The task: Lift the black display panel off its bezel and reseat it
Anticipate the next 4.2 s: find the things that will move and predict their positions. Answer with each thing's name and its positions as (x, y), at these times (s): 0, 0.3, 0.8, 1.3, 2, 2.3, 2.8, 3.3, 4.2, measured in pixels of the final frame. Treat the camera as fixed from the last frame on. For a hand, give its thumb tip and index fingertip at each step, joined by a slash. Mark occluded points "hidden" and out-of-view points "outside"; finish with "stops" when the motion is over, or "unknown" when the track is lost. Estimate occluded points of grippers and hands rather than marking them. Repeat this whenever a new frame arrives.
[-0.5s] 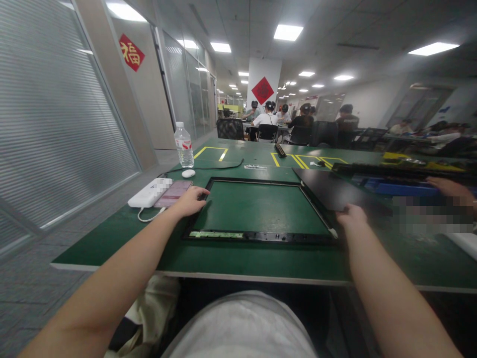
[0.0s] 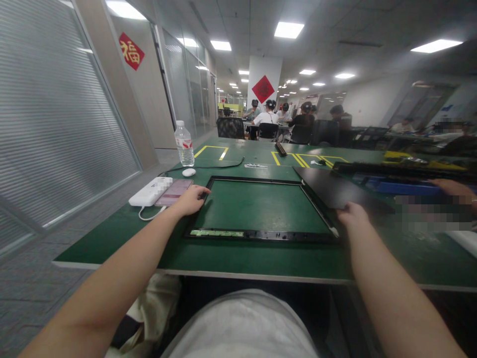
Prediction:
black display panel: (341, 191) (341, 190) (332, 180) (302, 183) (255, 188) (250, 188) (251, 189) (251, 191) (256, 197)
left hand: (203, 202)/(210, 195) (202, 201)/(210, 194) (207, 194)/(210, 189) (201, 178)/(207, 179) (200, 183)/(208, 174) (196, 181)/(204, 173) (203, 184)/(203, 177) (205, 186)/(203, 179) (210, 191)/(206, 186)
right hand: (344, 201)/(346, 193) (344, 201)/(347, 194) (344, 191)/(351, 189) unknown

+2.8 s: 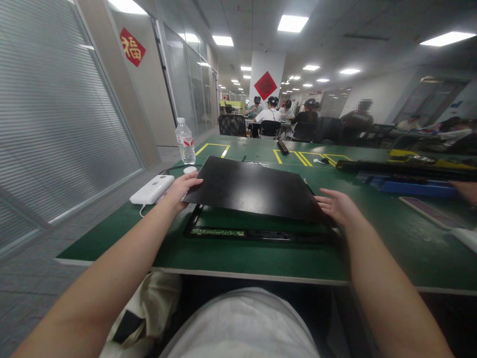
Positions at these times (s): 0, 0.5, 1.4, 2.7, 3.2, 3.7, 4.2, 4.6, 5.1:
black display panel: (252, 188) (253, 190) (257, 196) stops
left hand: (204, 183)/(204, 175) (206, 184)/(204, 178) (210, 190)/(207, 184) (213, 195)/(209, 190) (211, 196)/(209, 191) (213, 197)/(211, 189) (213, 197)/(211, 190) (215, 194)/(212, 190) (215, 194)/(212, 187)
right hand: (322, 193)/(319, 190) (322, 194)/(320, 192) (323, 196)/(322, 196) (320, 200)/(319, 199) stops

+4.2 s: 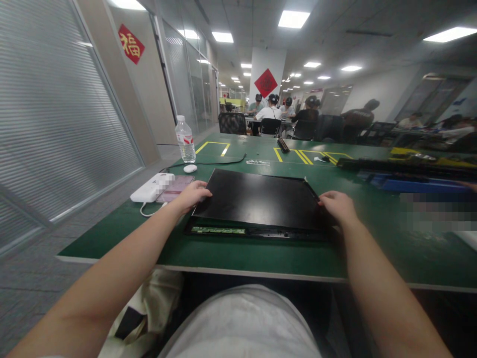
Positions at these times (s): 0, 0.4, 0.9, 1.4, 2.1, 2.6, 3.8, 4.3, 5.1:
left hand: (213, 195)/(211, 188) (216, 192)/(213, 188) (216, 192)/(213, 185) (216, 190)/(213, 184) (215, 198)/(212, 193) (215, 199)/(211, 196) (213, 198)/(211, 196) (214, 199)/(213, 195) (209, 225)/(225, 199)

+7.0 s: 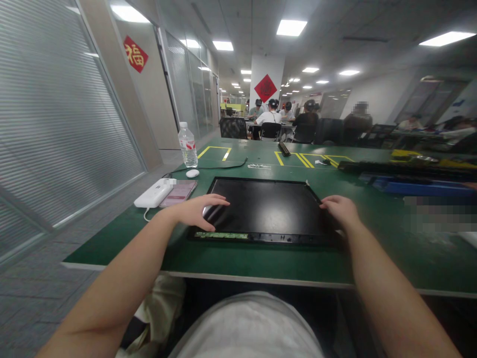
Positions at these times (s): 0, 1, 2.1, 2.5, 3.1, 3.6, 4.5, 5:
left hand: (213, 230)/(229, 205) (215, 226)/(230, 207) (218, 213)/(221, 200) (205, 202)/(213, 199) (205, 202)/(213, 197) (204, 203)/(214, 197) (206, 199)/(209, 198) (207, 196)/(213, 191)

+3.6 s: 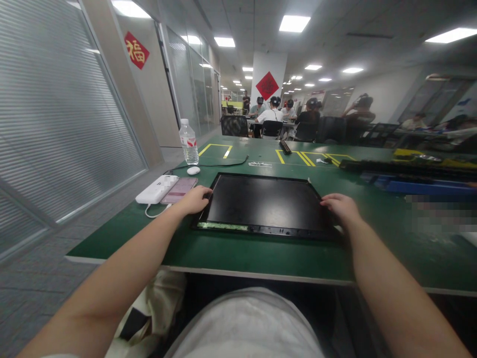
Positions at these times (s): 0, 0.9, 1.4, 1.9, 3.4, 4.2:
left hand: (205, 199)/(214, 194) (207, 196)/(209, 195) (207, 192)/(214, 188) (210, 191)/(211, 183) (215, 190)/(218, 187) (221, 186)/(219, 182)

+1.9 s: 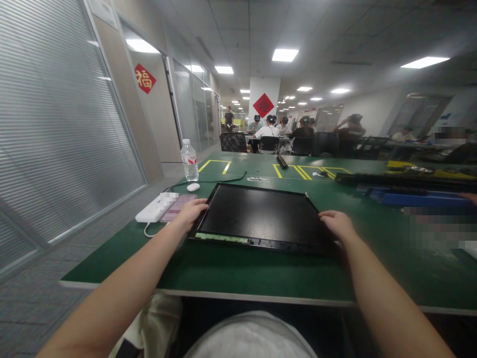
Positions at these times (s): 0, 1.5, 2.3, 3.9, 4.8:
black display panel: (261, 213) (261, 212) (261, 209) (341, 198) (341, 204)
left hand: (209, 207)/(210, 200) (214, 207)/(217, 204) (220, 204)/(218, 199) (205, 218)/(214, 209) (202, 217)/(212, 208)
right hand: (322, 219)/(318, 217) (320, 220)/(316, 218) (320, 215)/(318, 210) (361, 205)/(366, 205) (351, 214)/(356, 209)

